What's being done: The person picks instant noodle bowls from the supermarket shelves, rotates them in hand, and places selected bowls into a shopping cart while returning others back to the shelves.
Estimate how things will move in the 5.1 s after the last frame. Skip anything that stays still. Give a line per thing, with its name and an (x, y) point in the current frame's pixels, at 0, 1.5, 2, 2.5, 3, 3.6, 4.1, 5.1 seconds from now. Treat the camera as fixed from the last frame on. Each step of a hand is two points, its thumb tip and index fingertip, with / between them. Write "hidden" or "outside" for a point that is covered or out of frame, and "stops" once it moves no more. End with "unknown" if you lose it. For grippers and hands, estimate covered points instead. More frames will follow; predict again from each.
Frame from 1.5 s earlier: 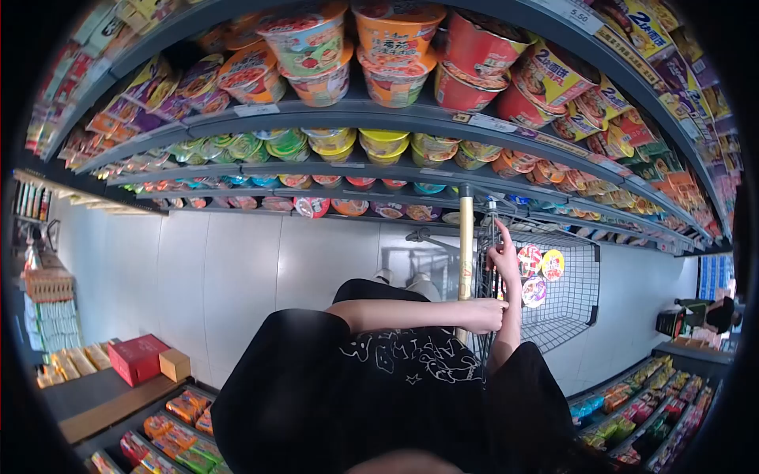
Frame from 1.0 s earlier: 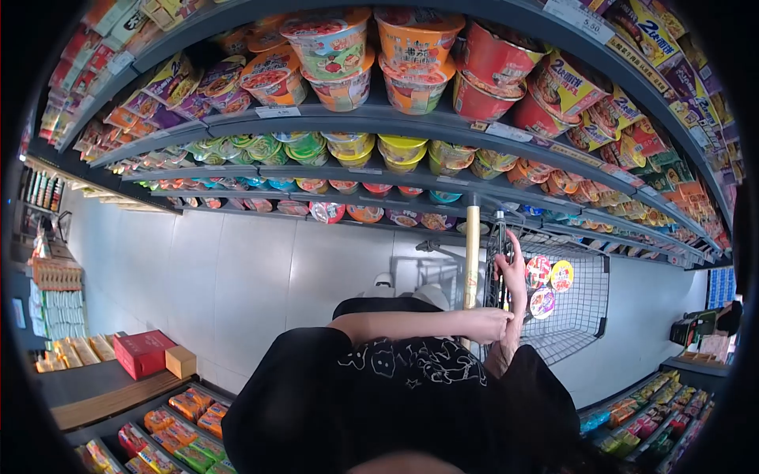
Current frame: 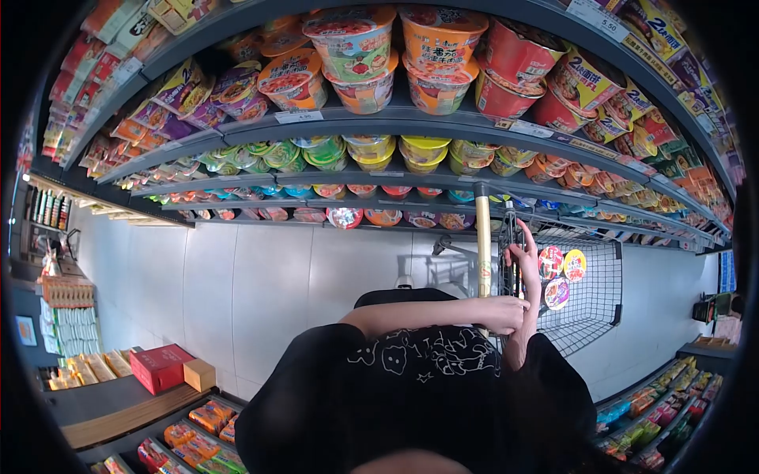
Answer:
wire shopping cart: (557, 278) (568, 282) (572, 290) (577, 298) (579, 299) (571, 292) (576, 286) (553, 289)
red and yellow braised beef noodle bowl: (519, 53) (524, 53) (558, 166) hidden hidden (566, 135) (543, 61) (522, 56)
left hand: (510, 329)/(506, 327) (522, 302)/(521, 300) (524, 304)/(529, 304) (521, 306)/(526, 297) (515, 312)/(526, 297) (518, 298)/(525, 289) (526, 303)/(535, 301) (494, 300)/(493, 295)
right hand: (512, 247)/(519, 221) (498, 62)/(569, 66) (582, 215)/(571, 177) unknown

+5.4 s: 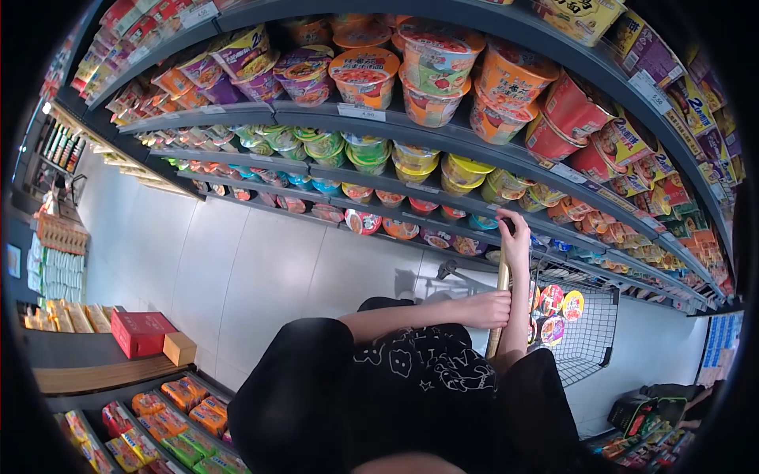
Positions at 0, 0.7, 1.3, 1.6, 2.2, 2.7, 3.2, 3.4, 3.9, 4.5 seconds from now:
wire shopping cart: (560, 322) (534, 336) (448, 352) (391, 350) (259, 290) (202, 269) (191, 263) (187, 248) (166, 226) (140, 212)
left hand: (504, 327)/(504, 321) (488, 326)/(491, 320) (419, 334)/(438, 324) (363, 333)/(384, 318) (262, 304)/(281, 295) (226, 276)/(232, 264) (216, 272)/(219, 262) (204, 267)/(208, 264) (177, 254)/(178, 254) (151, 233)/(151, 233)
right hand: (501, 223)/(501, 213) (489, 220)/(488, 211) (432, 224)/(443, 214) (393, 217)/(408, 208) (303, 202)/(321, 193) (256, 186)/(271, 180) (245, 185)/(263, 178) (238, 187)/(251, 181) (205, 188)/(212, 179) (183, 177)/(188, 170)

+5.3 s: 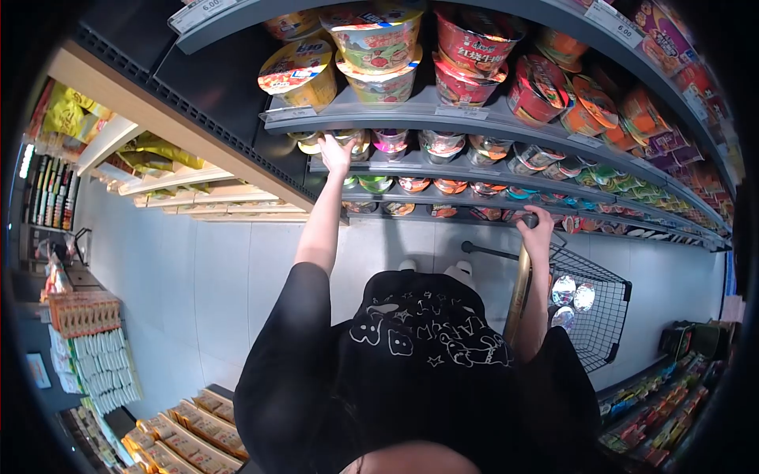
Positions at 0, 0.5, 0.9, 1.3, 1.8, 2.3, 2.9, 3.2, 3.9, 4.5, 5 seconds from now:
yellow BIG tomato noodle bowl: (374, 39) (374, 39) (367, 39) (404, 182) (422, 193) (433, 190) (421, 213) (421, 212) (424, 211) (547, 273) (578, 325)
left hand: (355, 142)/(328, 131) (363, 95)/(298, 80) (399, 57)/(310, 32) (344, 192)/(376, 166) (378, 190)/(388, 175) (390, 187)/(405, 174) unknown
right hand: (521, 223)/(528, 209) (505, 216)/(516, 204) (508, 210)/(529, 195) (484, 199)/(465, 165) (464, 193)/(441, 184) (468, 196)/(454, 177) (466, 197)/(451, 178) (465, 196)/(440, 186) (465, 196)/(440, 190) (530, 287)/(518, 274) (576, 334)/(575, 333)

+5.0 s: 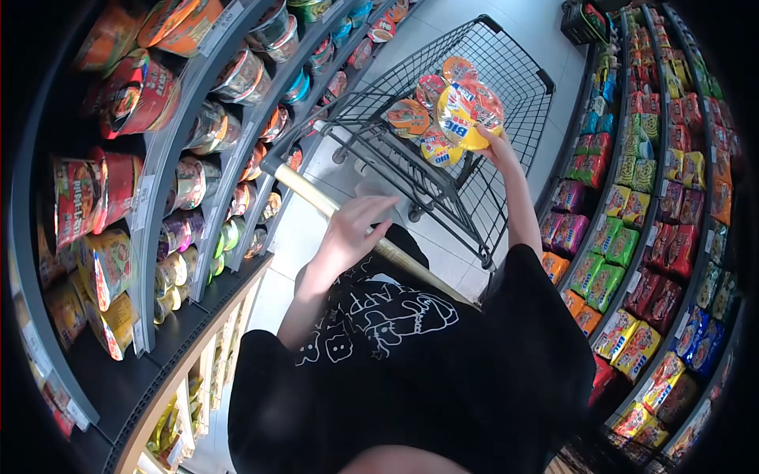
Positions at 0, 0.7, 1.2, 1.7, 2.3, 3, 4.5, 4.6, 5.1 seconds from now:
wire shopping cart: (445, 142) (444, 127) (442, 109) (455, 70) (469, 30) (461, 33) stops
yellow BIG tomato noodle bowl: (470, 115) (450, 127) (469, 57) stops
crimson noodle bowl with red lid: (81, 199) (81, 199) (81, 199) (81, 199) (70, 208) (191, 138) (275, 121) (273, 125) (271, 131)
left hand: (387, 220)/(392, 197) (386, 219)/(389, 197) (384, 213)/(383, 200) (380, 168)/(381, 150) (87, 184)/(69, 278) (179, 194)/(181, 165) (270, 150)/(236, 151) (268, 154)/(236, 154) (270, 163)/(241, 159)
right hand: (479, 125)/(479, 121) (443, 130)/(453, 126) (266, 159)/(239, 129) (297, 112)/(284, 107) (325, 60)/(317, 55) (311, 52)/(282, 18) (297, 79)/(279, 105) (296, 83)/(278, 108) unknown

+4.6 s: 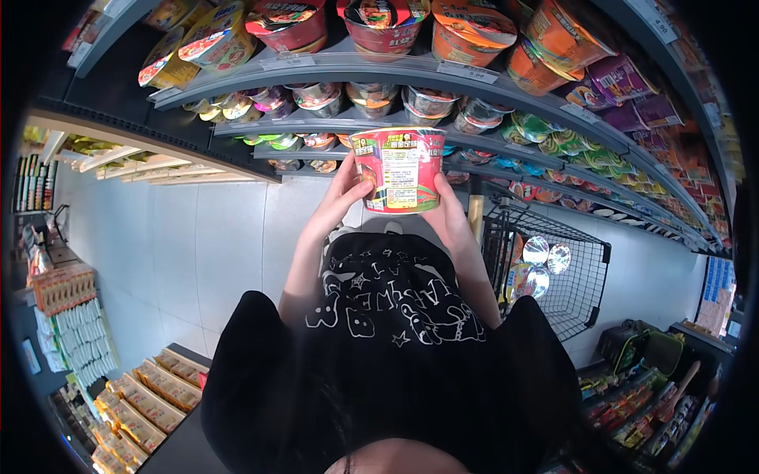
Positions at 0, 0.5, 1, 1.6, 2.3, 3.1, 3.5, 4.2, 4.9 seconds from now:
wire shopping cart: (546, 268) (546, 268) (546, 268) (546, 268) (546, 268) (574, 269) (579, 256) (580, 255) (552, 268)
crimson noodle bowl with red lid: (398, 169) (392, 173) (413, 172) (393, 181) (443, 191) (573, 254) (551, 242) (565, 243) (565, 243)
left hand: (372, 181)/(362, 145) (365, 184)/(359, 150) (382, 185)/(365, 141) (352, 172)/(365, 164) (398, 203)/(383, 158) (492, 270)/(506, 259) (494, 274)/(509, 264) (498, 269)/(505, 262) (501, 256)/(498, 252)

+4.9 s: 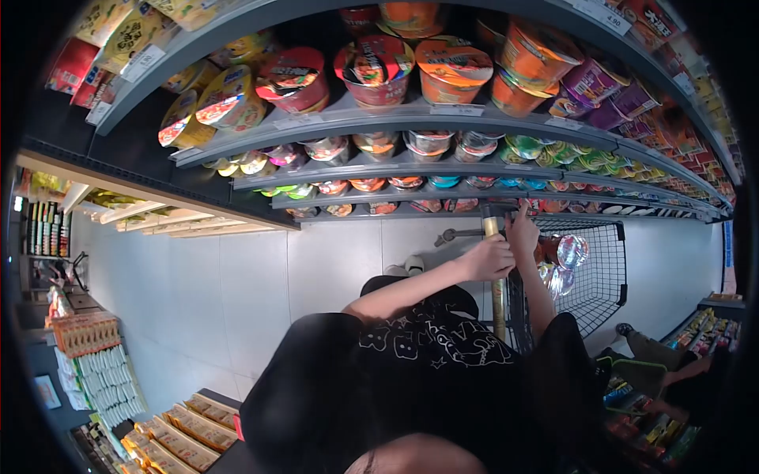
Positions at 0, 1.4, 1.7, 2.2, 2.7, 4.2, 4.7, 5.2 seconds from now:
wire shopping cart: (560, 273) (585, 266) (601, 260) (615, 254) (609, 253) stops
orange noodle bowl: (537, 56) (537, 56) (541, 55) (533, 111) (531, 204) (525, 210) stops
left hand: (510, 271)/(507, 267) (521, 146)/(495, 106) (567, 89)/(512, 32) (568, 143)/(518, 99) (542, 203)/(513, 176) (542, 217)/(503, 178) (544, 225)/(500, 180) (536, 221)/(498, 188)
right hand: (507, 215)/(525, 202) (531, 211)/(541, 202) (552, 211)/(561, 202) (571, 206)/(585, 189) (555, 204)/(546, 181) (552, 204)/(537, 188) (550, 210)/(538, 187) (541, 221)/(544, 187)

